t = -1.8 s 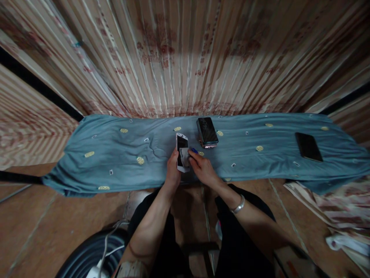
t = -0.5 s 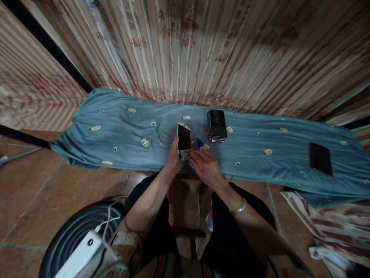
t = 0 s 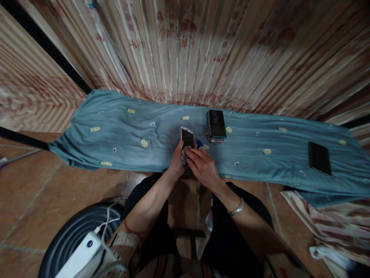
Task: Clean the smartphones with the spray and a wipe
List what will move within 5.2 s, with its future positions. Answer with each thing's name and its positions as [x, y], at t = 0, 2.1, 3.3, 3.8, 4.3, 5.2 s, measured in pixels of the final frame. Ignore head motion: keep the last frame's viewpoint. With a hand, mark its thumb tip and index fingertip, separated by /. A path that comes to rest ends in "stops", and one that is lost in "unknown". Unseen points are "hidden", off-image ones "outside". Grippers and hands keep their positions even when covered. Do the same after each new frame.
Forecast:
white smartphone: [188, 144] [199, 155] [190, 143] [186, 140] [192, 145] [200, 154]
small white wipe: [185, 154] [199, 138] [185, 153] [186, 152] [198, 145] [205, 140]
left hand: [182, 139]/[193, 143] [193, 143]/[205, 142] [176, 136]/[190, 143] [172, 136]/[188, 139] [178, 135]/[196, 138] [192, 140]/[206, 142]
right hand: [188, 158]/[181, 153] [202, 140]/[200, 133] [188, 158]/[178, 152] [191, 159]/[180, 153] [202, 148]/[194, 142] [208, 145]/[200, 137]

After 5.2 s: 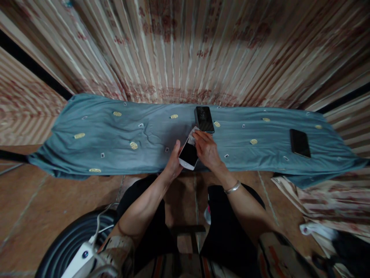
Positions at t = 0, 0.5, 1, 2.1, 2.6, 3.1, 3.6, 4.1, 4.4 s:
white smartphone: [190, 151] [188, 151] [187, 145] [175, 139] [178, 141] [183, 143] [188, 147] [193, 152] [192, 151]
small white wipe: [193, 137] [189, 138] [180, 146] [177, 149] [185, 144] [193, 139] [198, 136] stops
left hand: [181, 137]/[195, 138] [178, 139]/[194, 139] [173, 137]/[187, 138] [160, 134]/[178, 131] [163, 133]/[181, 133] [168, 134]/[184, 135] [175, 137]/[192, 140] [183, 137]/[197, 140] [182, 137]/[196, 140]
right hand: [197, 141]/[189, 134] [192, 144]/[184, 137] [185, 152]/[175, 145] [182, 158]/[171, 152] [189, 150]/[180, 144] [197, 143]/[189, 136] [202, 139]/[194, 132] stops

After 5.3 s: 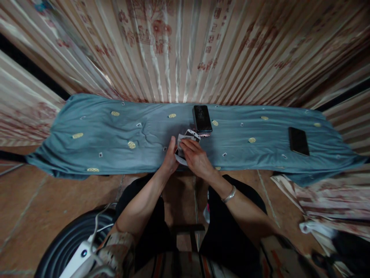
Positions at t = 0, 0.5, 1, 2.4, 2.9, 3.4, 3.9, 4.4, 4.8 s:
white smartphone: [188, 144] [184, 142] [180, 143] [184, 144] [186, 144] [188, 143] [188, 145] [192, 148] [189, 146]
small white wipe: [182, 144] [177, 146] [175, 150] [195, 134] [199, 137] [198, 139] stops
left hand: [174, 137]/[188, 138] [171, 137]/[180, 142] [166, 136]/[184, 138] [172, 135]/[185, 137] [180, 136]/[183, 137] [194, 159]/[180, 132] [190, 158]/[183, 133] [189, 161]/[189, 136] [191, 159]/[185, 137]
right hand: [185, 151]/[176, 144] [179, 157]/[169, 151] [178, 159]/[168, 154] [198, 136]/[194, 129] [198, 132]/[197, 129] [198, 133]/[195, 129] [197, 133]/[193, 130] stops

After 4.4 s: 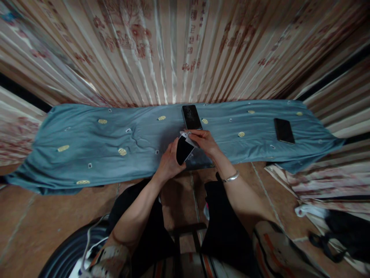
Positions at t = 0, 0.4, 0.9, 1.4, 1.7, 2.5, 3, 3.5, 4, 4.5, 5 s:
white smartphone: [184, 149] [181, 147] [174, 146] [172, 145] [172, 143] [163, 145] [164, 146] [159, 144] [169, 145] [172, 145] [175, 147]
small white wipe: [188, 139] [189, 140] [176, 142] [176, 144] [177, 145] [166, 154] [168, 159] [171, 160] [178, 150] [182, 147] [187, 142]
left hand: [183, 162]/[180, 137] [184, 160]/[176, 138] [181, 151]/[176, 139] [179, 149]/[174, 140] [181, 149]/[174, 140] [160, 138]/[167, 140] [160, 140]/[168, 138] [151, 140]/[163, 134] [163, 140]/[170, 138] [166, 141]/[178, 140] [170, 141]/[183, 140]
right hand: [186, 135]/[183, 132] [186, 133]/[182, 132] [179, 144]/[175, 133] [179, 146]/[171, 138] [181, 146]/[172, 138] [172, 159]/[159, 155] [168, 159]/[163, 154] [171, 160]/[164, 154] [177, 148]/[173, 142] [180, 143]/[178, 143] [185, 136]/[184, 138]

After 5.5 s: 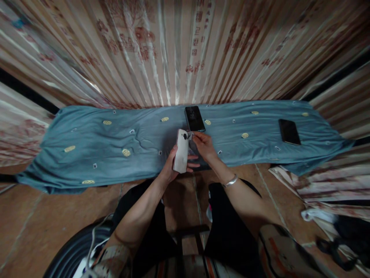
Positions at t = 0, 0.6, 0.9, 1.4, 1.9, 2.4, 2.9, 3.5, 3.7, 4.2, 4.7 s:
white smartphone: [181, 151] [183, 155] [182, 155] [181, 152] [175, 149] [172, 145] [170, 144] [174, 148] [178, 149] [183, 153] [180, 151]
small white wipe: [190, 137] [185, 137] [183, 134] [179, 139] [173, 149] [169, 153] [170, 159] [173, 150] [177, 147] [182, 137] [185, 137]
left hand: [177, 144]/[190, 145] [179, 146]/[195, 147] [177, 147]/[192, 145] [174, 145]/[185, 140] [166, 144]/[179, 140] [162, 143]/[175, 136] [161, 143]/[175, 137] [166, 143]/[176, 138] [169, 144]/[179, 139] [177, 145]/[185, 139] [173, 144]/[182, 140]
right hand: [190, 135]/[186, 134] [188, 140]/[180, 132] [186, 144]/[178, 131] [182, 149]/[173, 138] [177, 156]/[166, 147] [175, 161]/[162, 156] [174, 162]/[162, 161] [179, 156]/[167, 149] [181, 153]/[169, 145] [187, 144]/[177, 135] [188, 143]/[181, 134]

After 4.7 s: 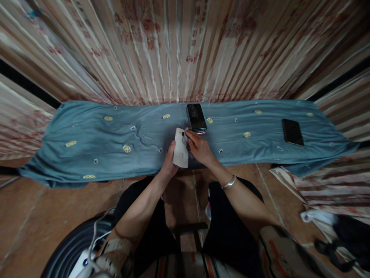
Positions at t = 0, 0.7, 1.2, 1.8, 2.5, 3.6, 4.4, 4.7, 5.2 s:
white smartphone: [181, 148] [179, 145] [173, 142] [182, 147] [185, 150] [188, 151] [182, 145] [176, 141] [173, 139]
small white wipe: [186, 135] [184, 141] [179, 146] [181, 143] [182, 136] [187, 132] [187, 138] [182, 143] [181, 151]
left hand: [174, 141]/[183, 138] [174, 138]/[181, 136] [168, 136]/[177, 135] [178, 141]/[185, 138] [183, 142]/[187, 139] [186, 143]/[191, 144] [176, 138]/[185, 134] [169, 136]/[180, 134] [166, 132]/[178, 135]
right hand: [189, 140]/[182, 132] [185, 145]/[178, 138] [184, 153]/[173, 146] [185, 147]/[176, 138] [187, 146]/[177, 136] [192, 142]/[183, 130] [189, 142]/[181, 135] [186, 149]/[177, 141] [185, 156]/[174, 150]

